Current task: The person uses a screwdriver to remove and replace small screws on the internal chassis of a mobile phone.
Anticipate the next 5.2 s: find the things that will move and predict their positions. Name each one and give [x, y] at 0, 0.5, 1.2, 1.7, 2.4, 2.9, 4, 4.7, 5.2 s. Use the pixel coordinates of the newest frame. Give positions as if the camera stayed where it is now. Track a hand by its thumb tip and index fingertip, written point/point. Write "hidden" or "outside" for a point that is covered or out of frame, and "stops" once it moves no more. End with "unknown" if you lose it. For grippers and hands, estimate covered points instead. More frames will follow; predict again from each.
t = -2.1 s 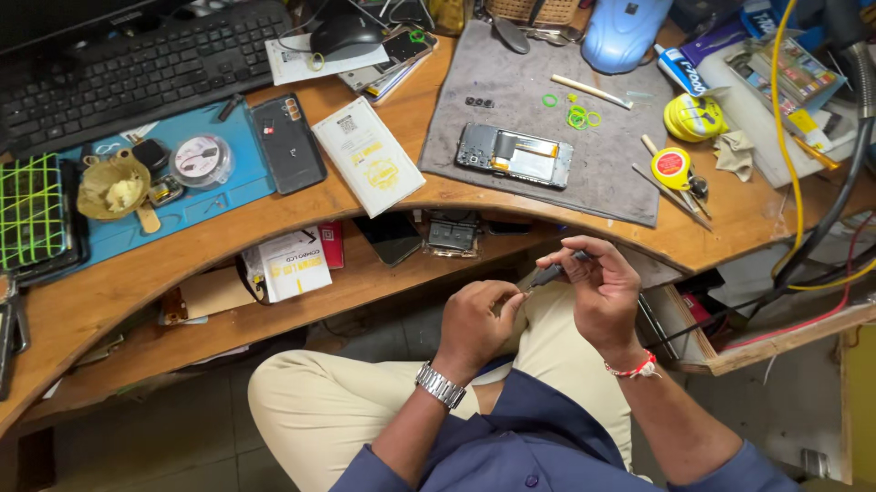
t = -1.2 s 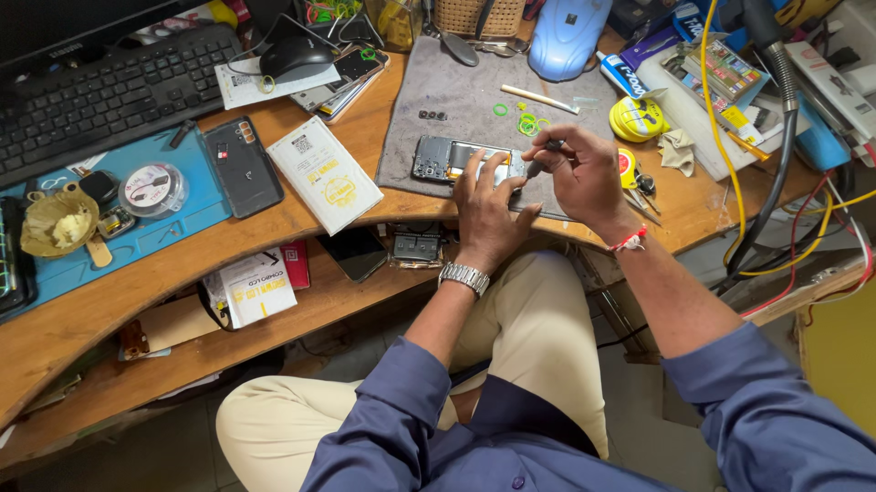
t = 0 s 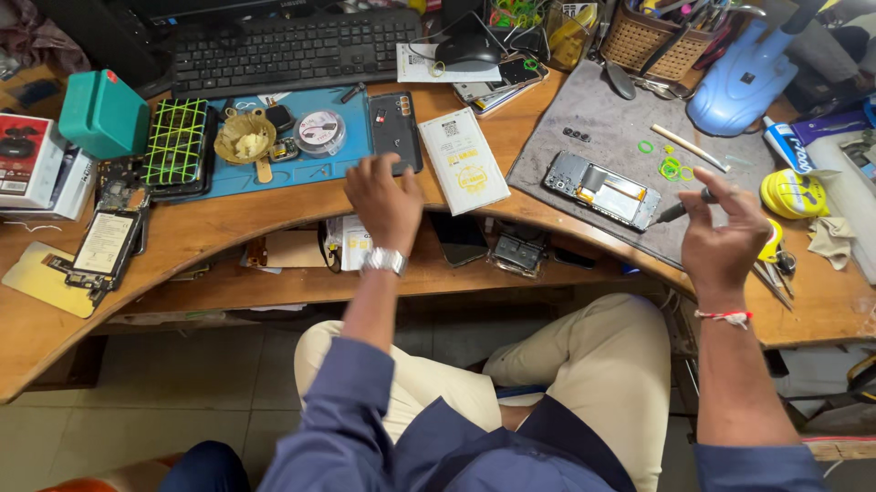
small black precision screwdriver: [679, 209] [671, 212] [671, 210] [675, 214] [683, 213] [679, 216] [691, 212] [711, 205] [714, 193]
left hand: [409, 167]/[394, 158] [398, 144]/[393, 149] [394, 142]/[390, 148] [390, 140]/[390, 143] [403, 121]/[394, 131] [412, 127]/[415, 131] [474, 130]/[466, 131] [666, 214]/[654, 212] [667, 211]/[653, 208]
right hand: [683, 195]/[696, 171] [680, 203]/[689, 177] [676, 202]/[684, 177] [683, 203]/[686, 186] [698, 205]/[704, 183] [684, 203]/[691, 187] [699, 199]/[710, 178] [733, 190]/[735, 176] [739, 178]/[739, 164]

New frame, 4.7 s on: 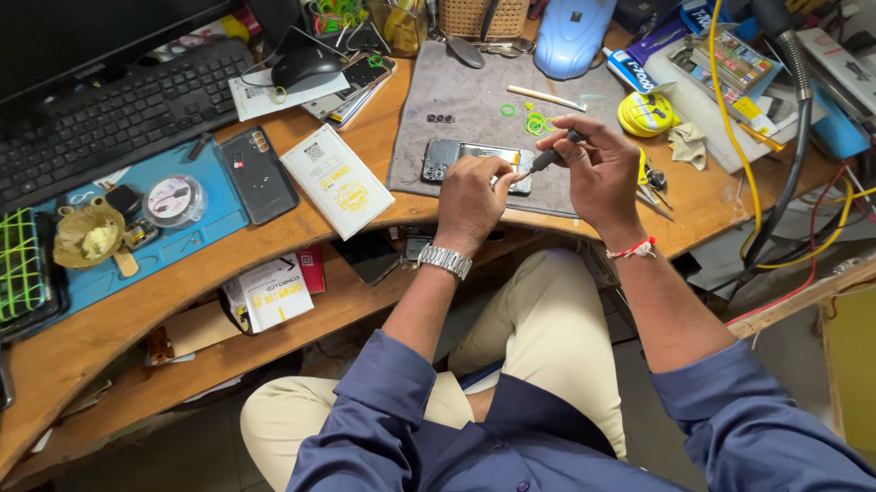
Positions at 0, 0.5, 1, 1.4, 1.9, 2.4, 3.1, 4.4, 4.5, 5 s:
left hand: [517, 175]/[506, 177] [514, 174]/[502, 174] [527, 173]/[514, 172] [527, 168]/[520, 167] [547, 203]/[522, 168] [549, 201]/[524, 166] [552, 203]/[514, 155] [541, 190]/[503, 145] [536, 189]/[498, 143] [325, 200]/[287, 190]
right hand: [558, 137]/[556, 122] [556, 126]/[552, 112] [558, 125]/[552, 112] [548, 130]/[545, 114] [540, 130]/[532, 121] [538, 132]/[529, 117] [541, 135]/[539, 109] [541, 131]/[538, 113] [539, 134]/[533, 116] [548, 140]/[543, 126]

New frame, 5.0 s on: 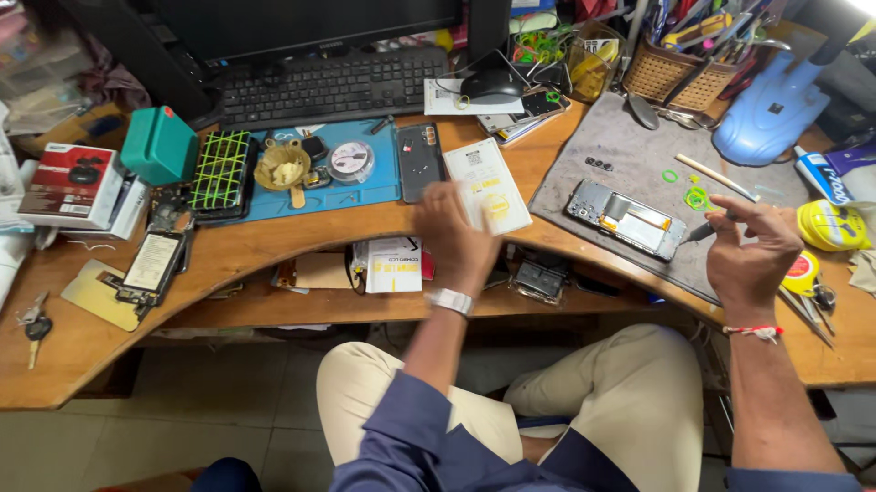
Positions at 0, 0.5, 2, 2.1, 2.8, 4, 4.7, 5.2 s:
small black precision screwdriver: [702, 231] [700, 233] [741, 240] [745, 240] [677, 198] [689, 194] [690, 206] [698, 207]
left hand: [482, 207]/[459, 189] [407, 175]/[410, 177] [628, 205]/[630, 201] [635, 212]/[640, 204] [637, 206]/[630, 200] [662, 216]/[659, 212] [669, 249]/[665, 227] [677, 267]/[671, 227]
right hand: [713, 220]/[713, 205] [711, 219]/[708, 204] [772, 225]/[788, 210] [770, 225]/[787, 209] [692, 179]/[701, 170] [700, 177]/[701, 163] [700, 189]/[697, 184] [709, 192]/[706, 183]

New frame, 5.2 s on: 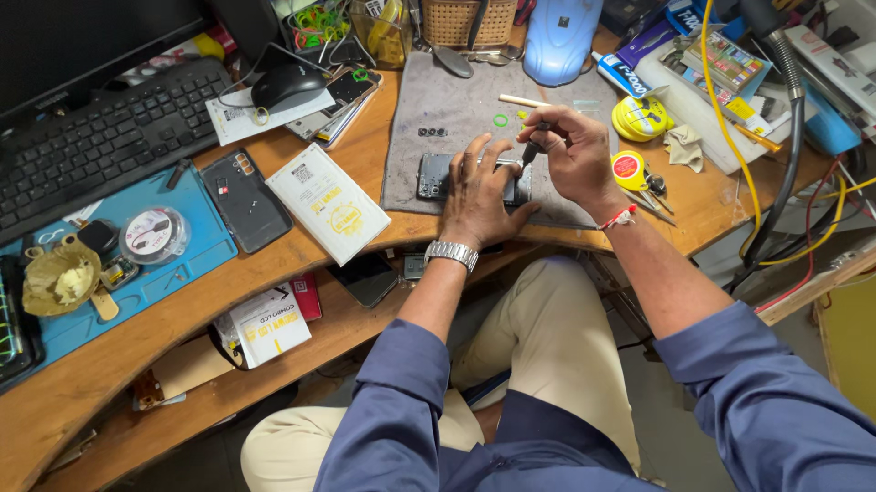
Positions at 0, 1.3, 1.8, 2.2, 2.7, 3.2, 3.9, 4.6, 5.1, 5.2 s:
left hand: [535, 209]/[517, 173] [260, 214]/[249, 219] [250, 215]/[248, 218] [238, 205]/[234, 209] [509, 165]/[495, 173] [516, 173]/[507, 176] [514, 172]/[508, 174] [544, 207]/[516, 181] stops
right hand: [535, 131]/[529, 123] [527, 135]/[523, 107] [528, 137]/[519, 106] [527, 137]/[521, 113] [529, 137]/[525, 113] [544, 123]/[540, 104] [533, 132]/[527, 118] [539, 140]/[528, 133] [543, 146]/[528, 138] [542, 147]/[524, 135]

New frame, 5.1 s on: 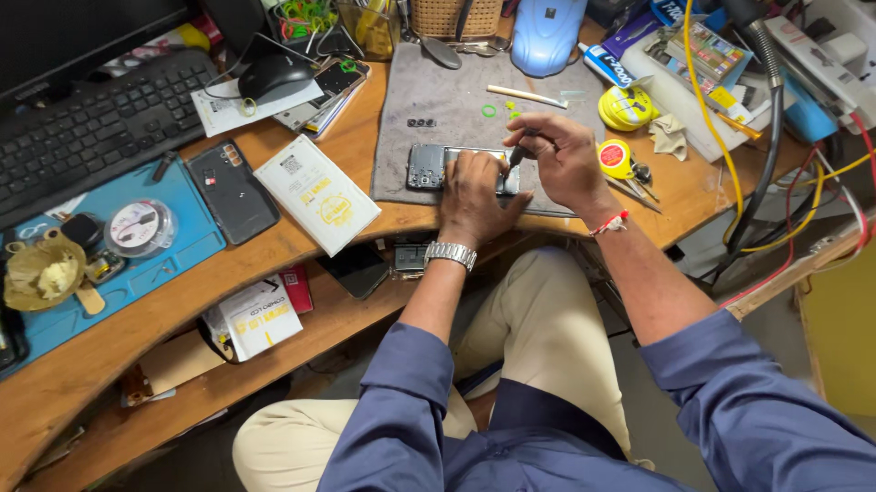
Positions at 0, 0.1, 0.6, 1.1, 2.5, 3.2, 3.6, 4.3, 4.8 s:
small black precision screwdriver: [517, 153] [517, 156] [517, 158] [519, 159] [518, 159] [563, 145] [601, 169] [538, 173] [530, 179]
left hand: [529, 195]/[504, 171] [529, 200]/[505, 173] [528, 198]/[503, 169] [528, 195]/[503, 169] [247, 217]/[222, 209] [237, 199]/[241, 200] [237, 194]/[224, 190] [499, 203]/[495, 200] [506, 199]/[498, 200]
right hand: [529, 138]/[515, 130] [529, 139]/[511, 127] [519, 144]/[510, 119] [520, 141]/[514, 118] [519, 145]/[511, 124] [568, 124]/[576, 102] [615, 150]/[627, 130] [556, 157]/[558, 135] [545, 163]/[544, 142]

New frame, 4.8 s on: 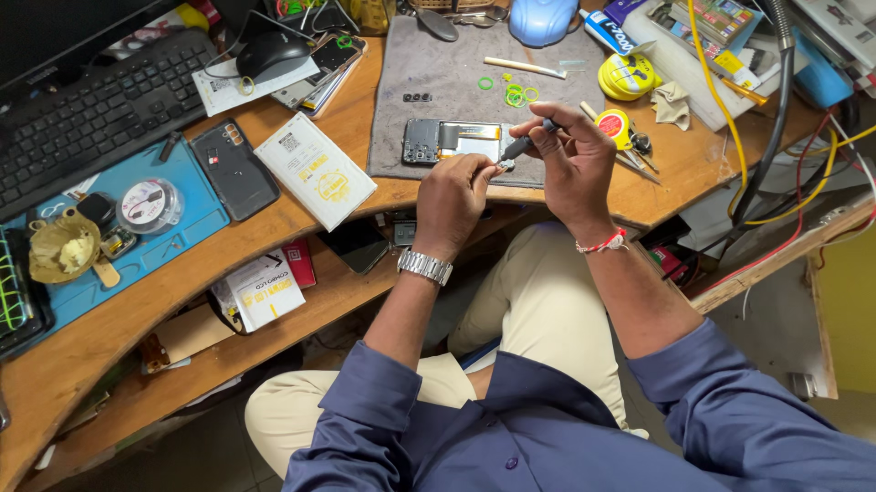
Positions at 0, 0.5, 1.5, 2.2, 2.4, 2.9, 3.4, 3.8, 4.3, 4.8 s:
small black precision screwdriver: [519, 146] [512, 147] [506, 148] [515, 148] [515, 148] [511, 153] [518, 146] [509, 146] [501, 142] [585, 151]
left hand: [497, 168]/[490, 169] [501, 164]/[493, 163] [513, 180]/[496, 165] [527, 201]/[492, 157] [512, 207]/[495, 159] [484, 186]/[493, 163] [493, 183]/[500, 159] [487, 180]/[490, 157] [249, 189]/[210, 176] [230, 178]/[227, 182]
right hand: [533, 129]/[533, 108] [524, 129]/[515, 120] [506, 132]/[500, 115] [514, 139]/[513, 115] [512, 135]/[512, 113] [509, 139]/[503, 115] [518, 132]/[509, 109] [503, 129]/[497, 109] [494, 127]/[488, 120] [590, 133]/[604, 113]

